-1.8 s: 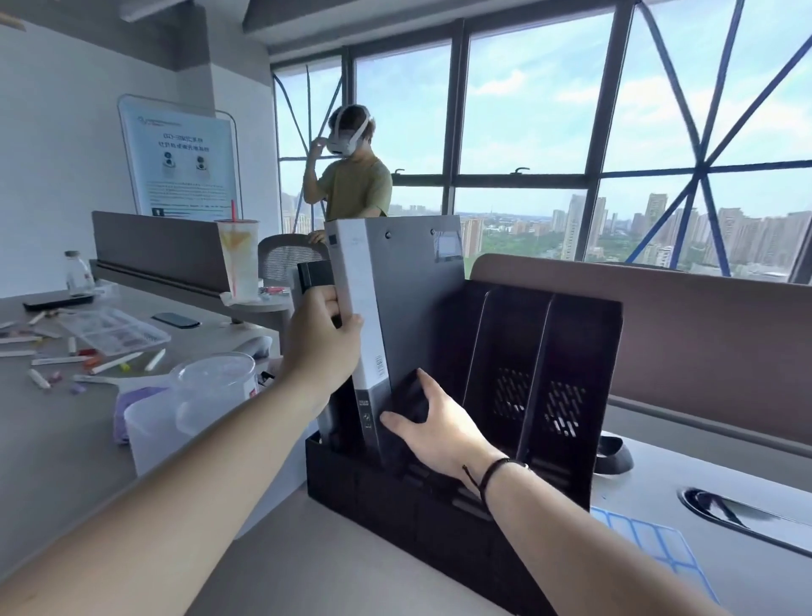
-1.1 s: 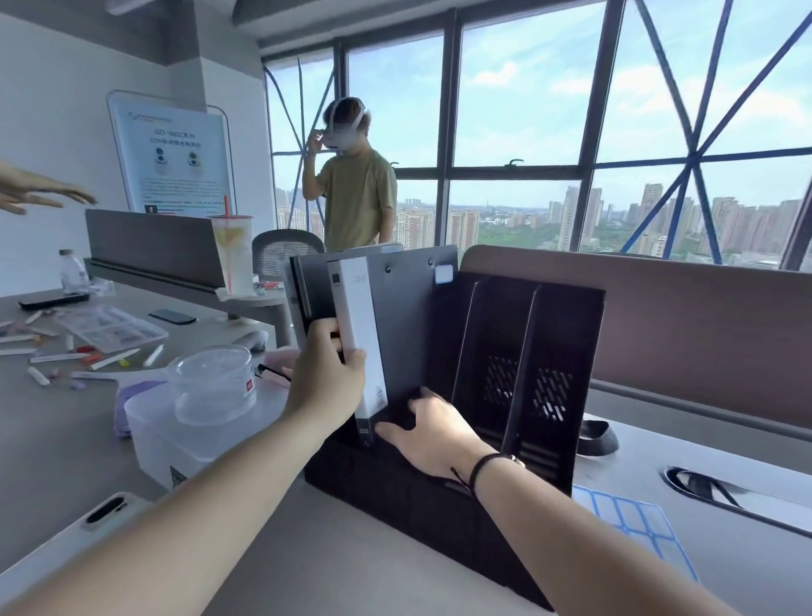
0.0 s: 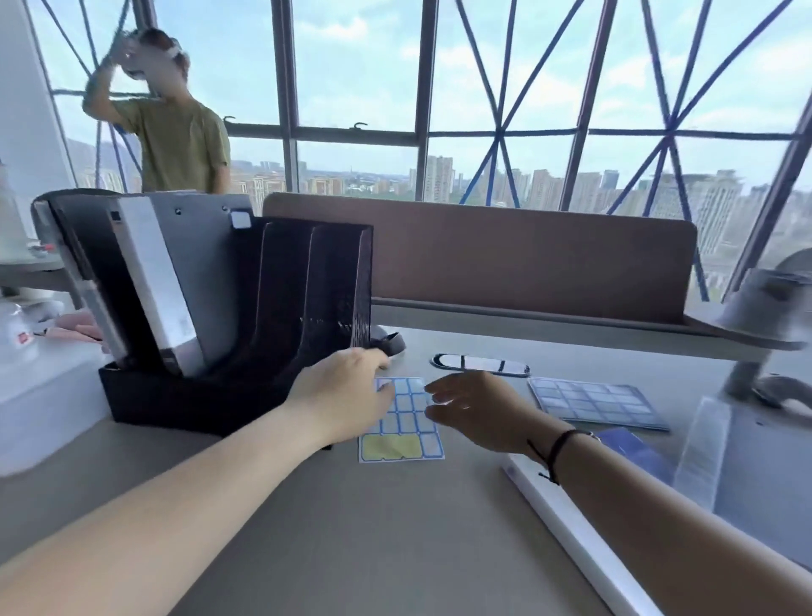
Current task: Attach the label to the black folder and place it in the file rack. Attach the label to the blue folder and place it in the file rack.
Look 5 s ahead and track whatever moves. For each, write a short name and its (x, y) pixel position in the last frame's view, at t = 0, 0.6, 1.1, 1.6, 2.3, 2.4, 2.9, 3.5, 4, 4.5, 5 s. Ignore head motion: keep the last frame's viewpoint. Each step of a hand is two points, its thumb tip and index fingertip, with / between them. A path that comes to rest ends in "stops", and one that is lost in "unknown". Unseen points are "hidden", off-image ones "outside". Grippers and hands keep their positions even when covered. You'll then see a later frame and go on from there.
blue folder: (615, 508) (615, 508) (728, 607) (646, 596) (598, 614) (590, 613) (520, 604) (510, 563) stops
partly used label sheet: (401, 422) (401, 422) (401, 422) (401, 422) (399, 412) (401, 412) (395, 405) (442, 403) (459, 396) (464, 396) (477, 392)
small blue-bordered white label: (431, 446) hidden hidden hidden hidden hidden hidden (454, 432) (466, 425) (473, 417) (494, 407)
left hand: (389, 377)/(391, 360) (483, 461)/(472, 439) (459, 469)/(441, 444) (432, 457)/(424, 439) (424, 447)/(412, 427) (432, 444)/(417, 423) (406, 437)/(386, 419) (436, 426)/(416, 432) (470, 435)/(429, 422) (459, 414)/(427, 419) (465, 394)/(438, 382)
right hand: (426, 410)/(426, 392) (530, 492)/(532, 458) (568, 498)/(545, 469) (520, 493)/(509, 464) (550, 575)/(537, 479) (551, 582)/(543, 484) (489, 599)/(502, 493) (472, 447)/(474, 422) (466, 431)/(473, 405) (475, 431)/(476, 397) (494, 422)/(490, 399)

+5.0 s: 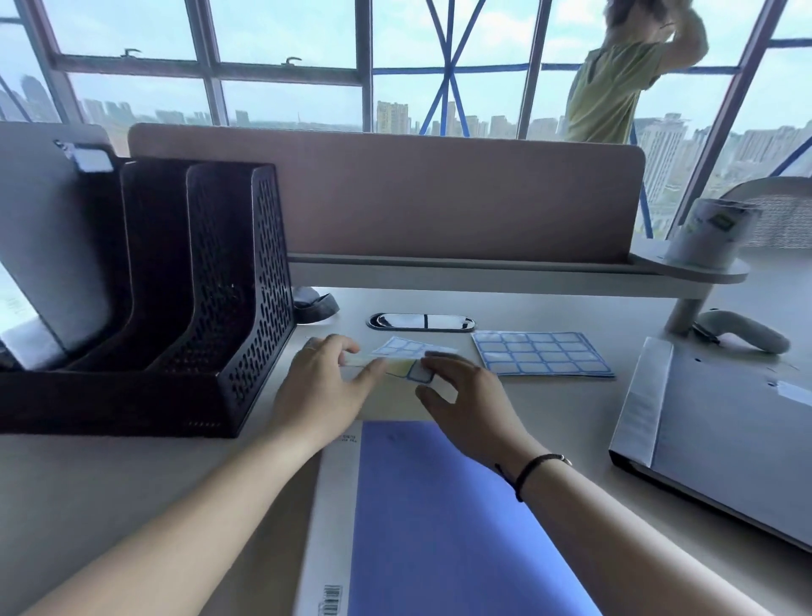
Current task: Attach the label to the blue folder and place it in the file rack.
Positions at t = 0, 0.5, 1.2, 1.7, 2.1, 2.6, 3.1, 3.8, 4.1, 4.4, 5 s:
partly used label sheet: (403, 356) (429, 385) (451, 395) (459, 396) (460, 397) (464, 395) (465, 394) (458, 403) (453, 401) stops
small blue-bordered white label: (420, 372) (425, 405) (438, 415) hidden hidden hidden hidden hidden hidden hidden hidden
left hand: (386, 360)/(358, 348) (401, 397)/(339, 344) (429, 420)/(420, 381) (446, 434)/(432, 406) (434, 430)/(433, 407) (426, 427)/(429, 414) (433, 426)/(431, 416) (432, 432)/(422, 408) (439, 441)/(423, 414) (436, 436)/(418, 414) (433, 441)/(410, 430)
right hand: (421, 388)/(419, 362) (441, 424)/(427, 387) (452, 432)/(446, 426) (450, 430)/(442, 428) (446, 431)/(438, 426) (446, 430)/(436, 428) (443, 432)/(435, 429) (440, 436)/(436, 448) (447, 437)/(447, 454) (448, 442)/(434, 440) (446, 446)/(429, 447)

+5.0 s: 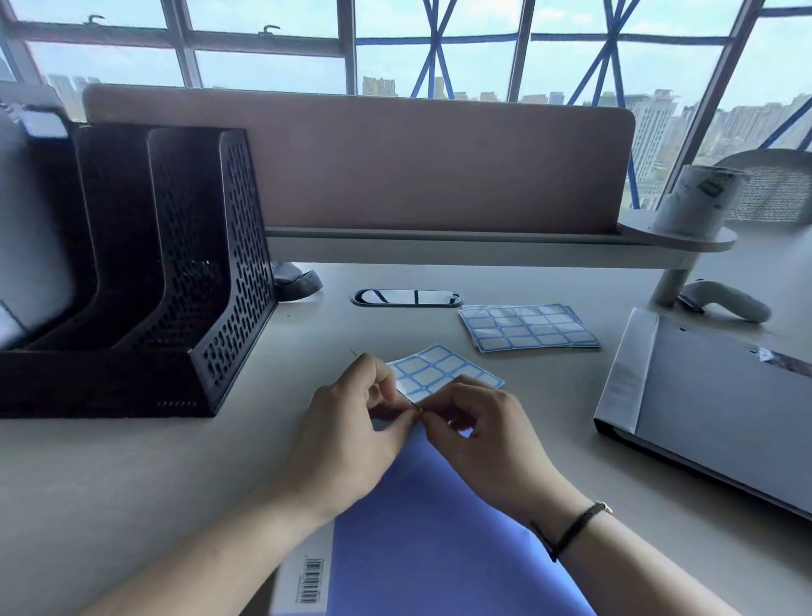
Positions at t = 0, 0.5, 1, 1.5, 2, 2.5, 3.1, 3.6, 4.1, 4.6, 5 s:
partly used label sheet: (431, 371) (430, 369) (428, 369) (429, 369) (429, 370) (431, 367) (424, 363) (356, 356) (333, 351) stops
small blue-bordered white label: hidden hidden hidden hidden (425, 411) (425, 411) (454, 375) (447, 377) (437, 385) (496, 374) (477, 383)
left hand: (416, 412)/(391, 401) (413, 414)/(389, 405) (412, 412)/(387, 401) (418, 413)/(385, 400) (415, 409)/(388, 398) (412, 417)/(420, 399) (377, 404)/(401, 390) (285, 360)/(298, 369) (414, 364)/(417, 374) (484, 386)/(487, 384) (465, 371)/(458, 355)
right hand: (430, 417)/(412, 419) (434, 416)/(419, 426) (429, 415)/(420, 422) (431, 408)/(427, 426) (428, 411)/(426, 422) (434, 408)/(429, 423) (476, 378)/(460, 388) (470, 379)/(459, 384) (463, 371)/(456, 376) (506, 374)/(511, 368) (518, 362)/(514, 363)

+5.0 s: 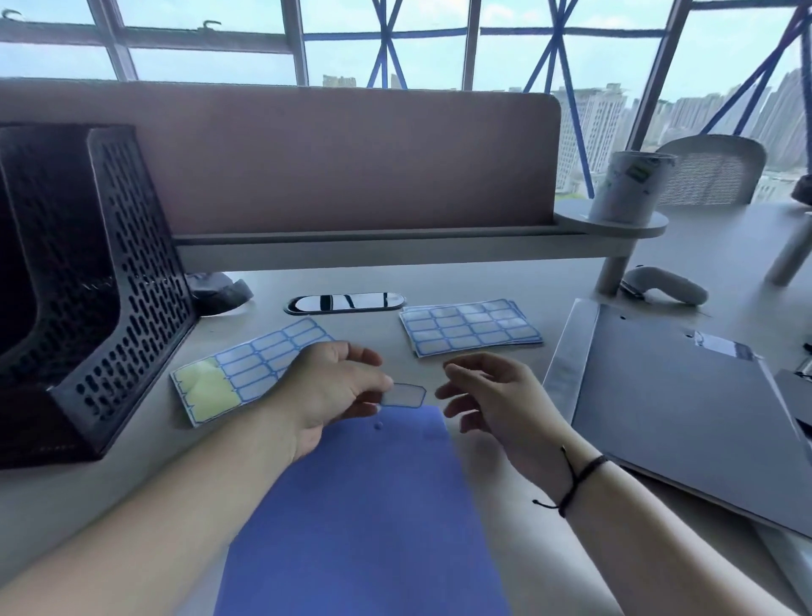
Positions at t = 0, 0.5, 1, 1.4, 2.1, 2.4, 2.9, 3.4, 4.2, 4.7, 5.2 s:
small blue-bordered white label: (403, 395) (409, 396) (413, 409) (417, 419) (419, 420) (420, 419) (421, 420) (424, 423) (418, 424) (411, 423) (412, 428)
left hand: (390, 383)/(382, 366) (396, 386)/(385, 369) (396, 400)/(391, 376) (403, 408)/(395, 379) (405, 409)/(395, 390) (401, 410)/(395, 390) (404, 412)/(398, 390) (412, 415)/(401, 391) (404, 414)/(403, 423) (391, 443)/(411, 427) (394, 444)/(410, 426)
right hand: (445, 369)/(442, 370) (427, 388)/(434, 370) (427, 395)/(441, 371) (435, 407)/(448, 376) (435, 407)/(453, 373) (437, 406)/(453, 378) (438, 408)/(455, 379) (438, 409)/(454, 381) (452, 402)/(442, 386) (437, 435)/(388, 419) (445, 428)/(418, 420)

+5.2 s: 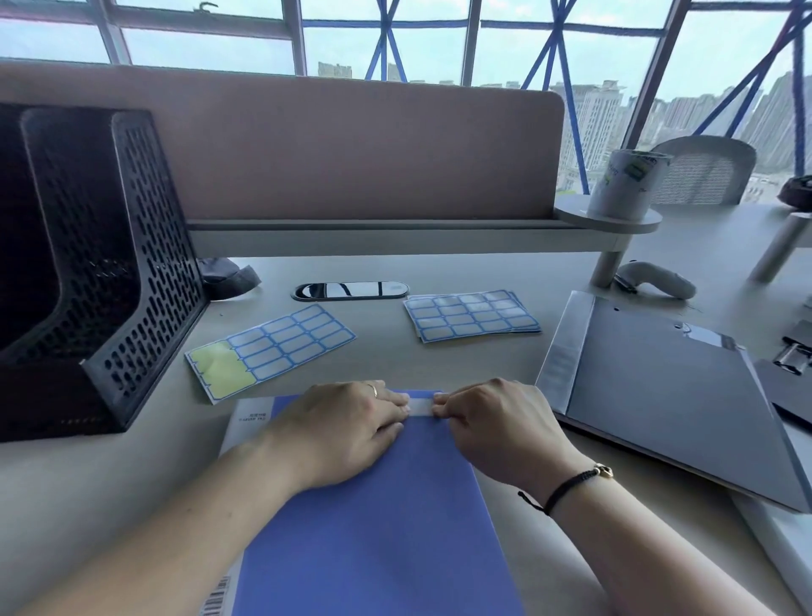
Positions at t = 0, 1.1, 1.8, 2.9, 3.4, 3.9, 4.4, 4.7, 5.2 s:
blue folder: (358, 523) (358, 523) (361, 550) (364, 548) (257, 453) (47, 324) outside outside outside
small blue-bordered white label: (420, 406) (419, 403) (423, 403) (414, 406) (319, 280) (89, 109) outside outside outside
left hand: (404, 419)/(418, 405) (391, 424)/(415, 403) (245, 513)/(243, 477) (203, 574)/(205, 543) (21, 477)/(32, 437) outside unknown
right hand: (452, 406)/(424, 400) (454, 415)/(435, 407) (402, 513)/(416, 459) (333, 589)/(368, 475) (293, 469)/(332, 379) (33, 348)/(92, 220) outside outside outside

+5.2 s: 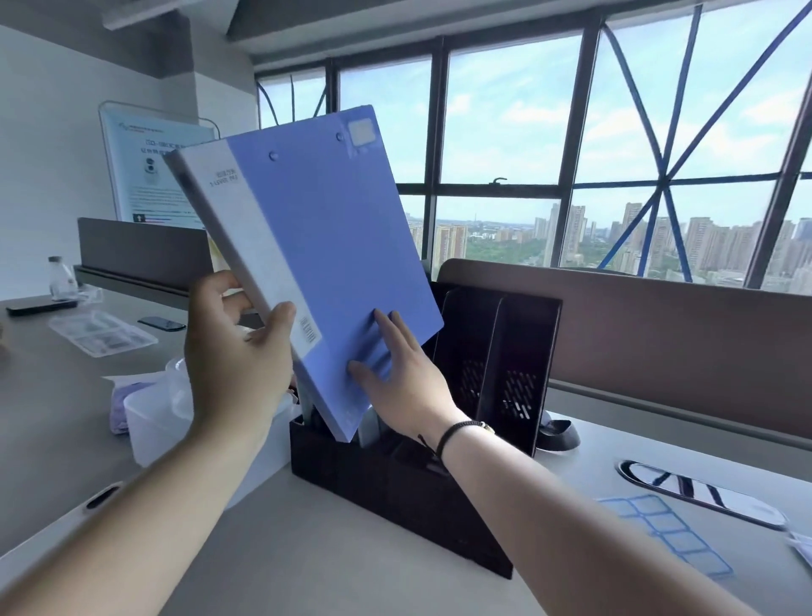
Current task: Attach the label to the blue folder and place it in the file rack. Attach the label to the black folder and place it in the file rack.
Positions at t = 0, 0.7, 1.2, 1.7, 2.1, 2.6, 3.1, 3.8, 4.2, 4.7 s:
blue folder: (320, 260) (321, 262) (386, 296) (390, 336) (383, 335) (383, 335) (383, 335) hidden hidden hidden
small blue-bordered white label: (362, 131) (370, 131) (419, 189) (425, 274) (424, 273) (424, 273) (424, 273) hidden hidden hidden
left hand: (289, 302)/(251, 277) (292, 298)/(257, 271) (361, 298)/(343, 272) (368, 379)/(352, 352) (407, 397)/(383, 337) (658, 583)/(658, 533) outside/(745, 582) outside outside outside
right hand: (354, 360)/(379, 305) (348, 371)/(374, 314) (371, 382)/(398, 327) (371, 428)/(392, 370) (430, 457)/(437, 397) outside/(713, 576) outside outside outside unknown

